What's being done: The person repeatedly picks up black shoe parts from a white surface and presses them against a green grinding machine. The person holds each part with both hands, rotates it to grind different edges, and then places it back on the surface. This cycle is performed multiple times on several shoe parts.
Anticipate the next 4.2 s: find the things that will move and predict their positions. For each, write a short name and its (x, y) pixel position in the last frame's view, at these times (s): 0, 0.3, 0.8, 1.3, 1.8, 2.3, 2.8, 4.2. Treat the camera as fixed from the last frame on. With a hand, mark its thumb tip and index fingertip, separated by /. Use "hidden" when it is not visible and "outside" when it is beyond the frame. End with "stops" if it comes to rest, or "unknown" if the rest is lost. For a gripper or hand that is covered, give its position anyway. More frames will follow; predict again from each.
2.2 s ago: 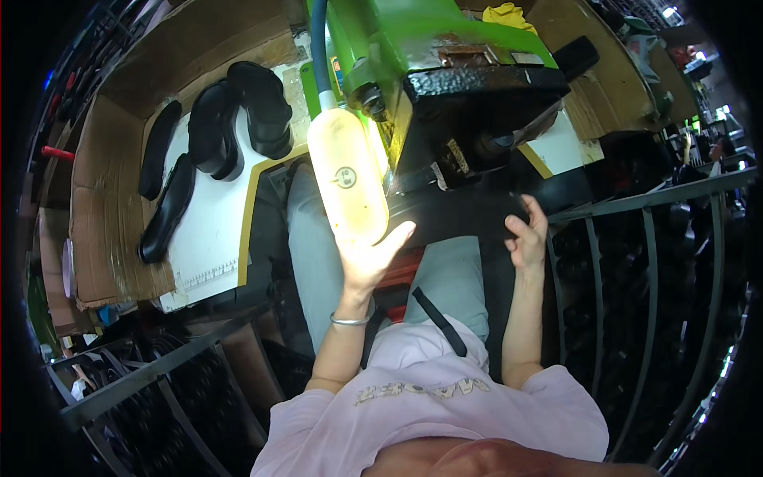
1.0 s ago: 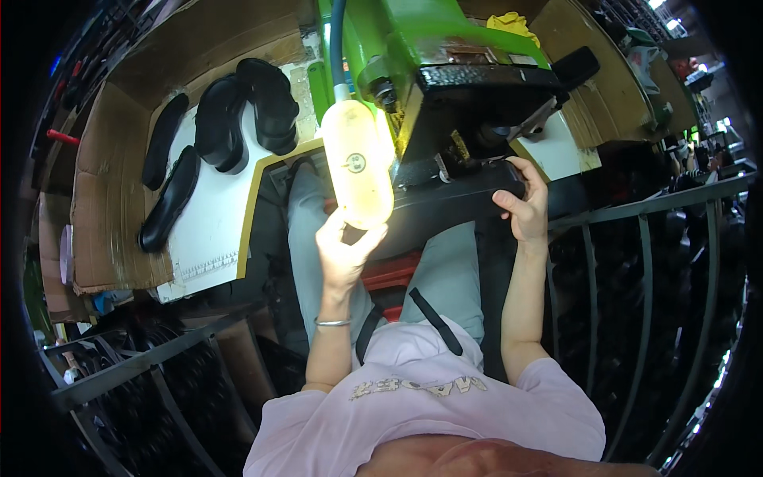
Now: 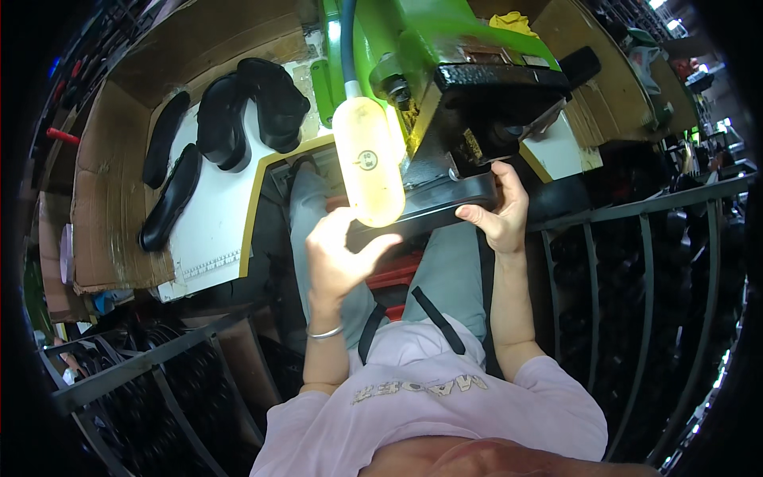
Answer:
black wedge shoe sole: (417, 209) (421, 208) (386, 231) (399, 218) (391, 232) (401, 215) (352, 252) (199, 115)
black wedge shoe sole: (172, 198) (172, 198) (172, 198) (172, 198) (172, 198) (172, 198) (172, 198) (177, 219)
left hand: (395, 231)/(372, 216) (410, 215)/(387, 200) (351, 233)/(331, 228) (390, 238)/(367, 214) (383, 253)/(362, 238) (387, 229)/(366, 209) (355, 266)/(327, 234) (217, 267)/(190, 261)
right hand: (457, 211)/(477, 169) (464, 198)/(477, 157) (412, 227)/(451, 183) (416, 227)/(451, 184) (391, 242)/(431, 198) (422, 229)/(451, 194) (357, 268)/(378, 228) (214, 155)/(211, 126)

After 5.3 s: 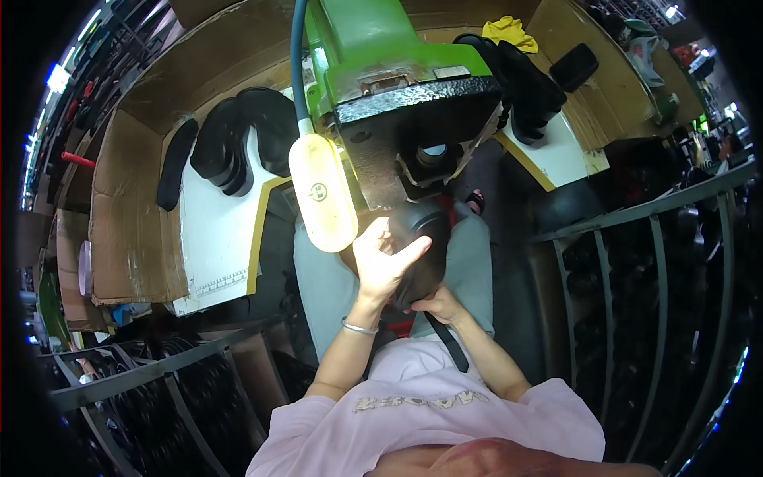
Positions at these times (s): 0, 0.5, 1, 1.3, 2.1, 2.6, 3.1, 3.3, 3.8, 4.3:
black wedge shoe sole: (420, 248) (448, 220) (406, 229) (428, 218) (380, 246) (400, 229) (389, 236) (407, 237) (443, 227) (421, 222)
left hand: (424, 242)/(413, 222) (423, 248)/(401, 220) (367, 268)/(345, 238) (405, 246)/(381, 221) (346, 287)/(332, 267) (402, 230)/(382, 225) (389, 252)/(378, 239) (412, 233)/(403, 220) (415, 231)/(401, 217) (381, 247)/(368, 223)
right hand: (412, 307)/(406, 282) (507, 214)/(507, 199) (473, 213)/(484, 192) (507, 184)/(509, 168) (424, 224)/(433, 198) (444, 211)/(453, 194) (395, 233)/(406, 212) (414, 254)/(417, 225) (510, 214)/(508, 202) (494, 181)/(499, 159)

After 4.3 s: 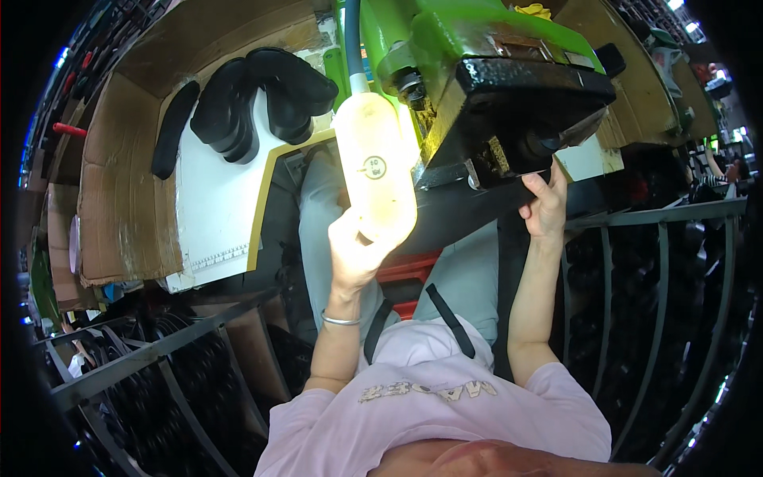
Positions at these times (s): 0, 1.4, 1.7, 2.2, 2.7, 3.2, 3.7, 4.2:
black wedge shoe sole: (453, 209) (414, 218) (420, 210) (397, 234) (358, 288) (279, 63) (308, 69) (294, 76)
black wedge shoe sole: (173, 129) (173, 129) (173, 129) (173, 129) (173, 129) (165, 132) (158, 135) (158, 135)
stack of black shoe soles: (291, 93) (291, 93) (291, 93) (291, 93) (291, 93) (291, 93) (282, 90) (306, 103)
left hand: (401, 230)/(388, 203) (356, 236)/(335, 231) (406, 227)/(365, 206) (374, 251)/(346, 245) (315, 298)/(312, 269) (171, 168)/(158, 162) (302, 130)/(274, 113) (287, 124)/(282, 109)
right hand: (524, 171)/(529, 148) (458, 223)/(477, 182) (458, 212)/(475, 177) (414, 236)/(447, 186) (379, 304)/(371, 260) (327, 94)/(310, 79) (334, 77)/(337, 95) (312, 95)/(338, 61)

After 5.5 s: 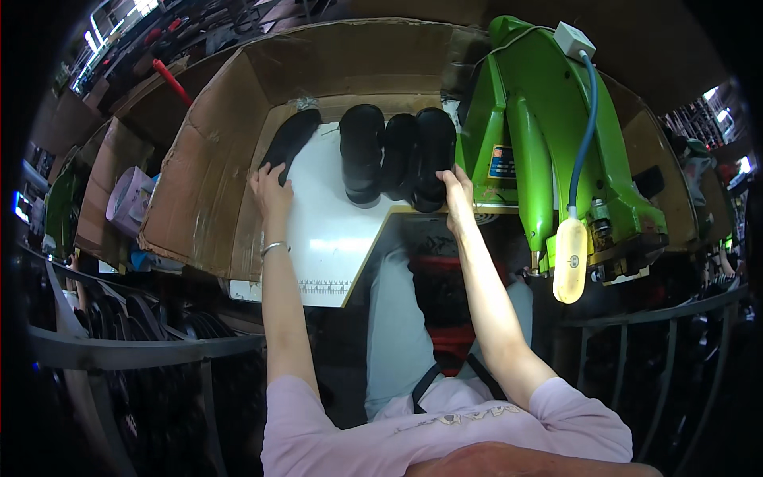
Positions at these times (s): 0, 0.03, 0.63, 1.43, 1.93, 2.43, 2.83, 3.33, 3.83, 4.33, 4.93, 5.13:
black wedge shoe sole: (434, 153) (435, 154) (409, 142) (411, 154) stops
black wedge shoe sole: (288, 143) (290, 147) (290, 165) (301, 213) (379, 302) (504, 336) (524, 306) (551, 294) (520, 297) (544, 289) (515, 305) (531, 294)
stack of black shoe soles: (401, 155) (401, 155) (426, 160) (409, 189) stops
left hand: (288, 180)/(282, 172) (288, 184)/(283, 178) (423, 190)/(420, 178) (337, 268)/(307, 249) (360, 337)/(341, 331) (508, 351)/(505, 322) (545, 301)/(534, 282) (531, 306)/(521, 285) (457, 313)/(443, 294) (512, 302)/(498, 279) (460, 345)/(456, 326) (502, 304)/(492, 298)
right hand: (444, 170)/(446, 161) (442, 172)/(441, 162) (434, 174)/(443, 152) (433, 270)/(431, 263) (436, 328)/(454, 284) (521, 335)/(521, 327) (494, 345)/(497, 324) (578, 297)/(581, 289) (548, 293)/(559, 279) (578, 281)/(583, 278) (542, 286)/(552, 273) (546, 285)/(556, 275)

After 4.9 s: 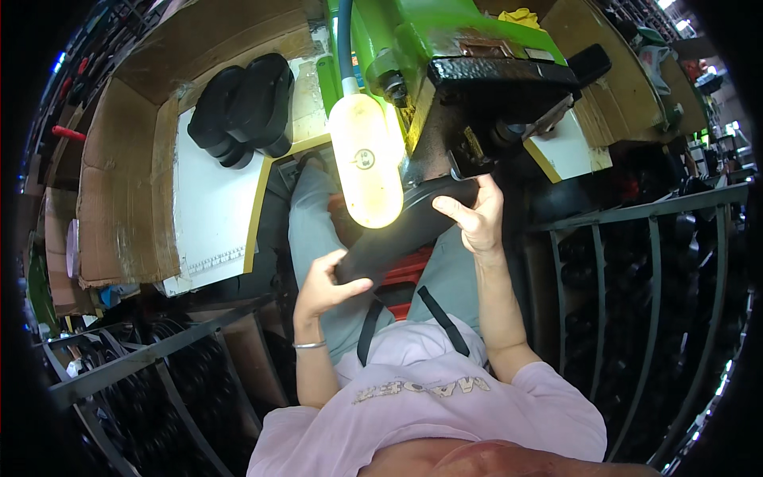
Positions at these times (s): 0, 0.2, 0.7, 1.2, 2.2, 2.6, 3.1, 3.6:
black wedge shoe sole: (403, 230) (416, 212) (402, 217) (428, 224) (430, 206) (464, 181) (403, 217) (402, 209)
left hand: (368, 285)/(362, 264) (399, 229)/(387, 224) (377, 237)/(372, 221) (424, 212)/(417, 200) (368, 236)/(352, 221) (428, 203)/(402, 188) (341, 231)/(319, 237) (402, 231)/(370, 203)
right hand: (437, 198)/(452, 180) (444, 196)/(458, 180) (422, 210)/(432, 196) (413, 281)/(409, 248) (488, 187)/(499, 149) (524, 176)/(541, 137) (447, 210)/(465, 165) (430, 219)/(461, 173)

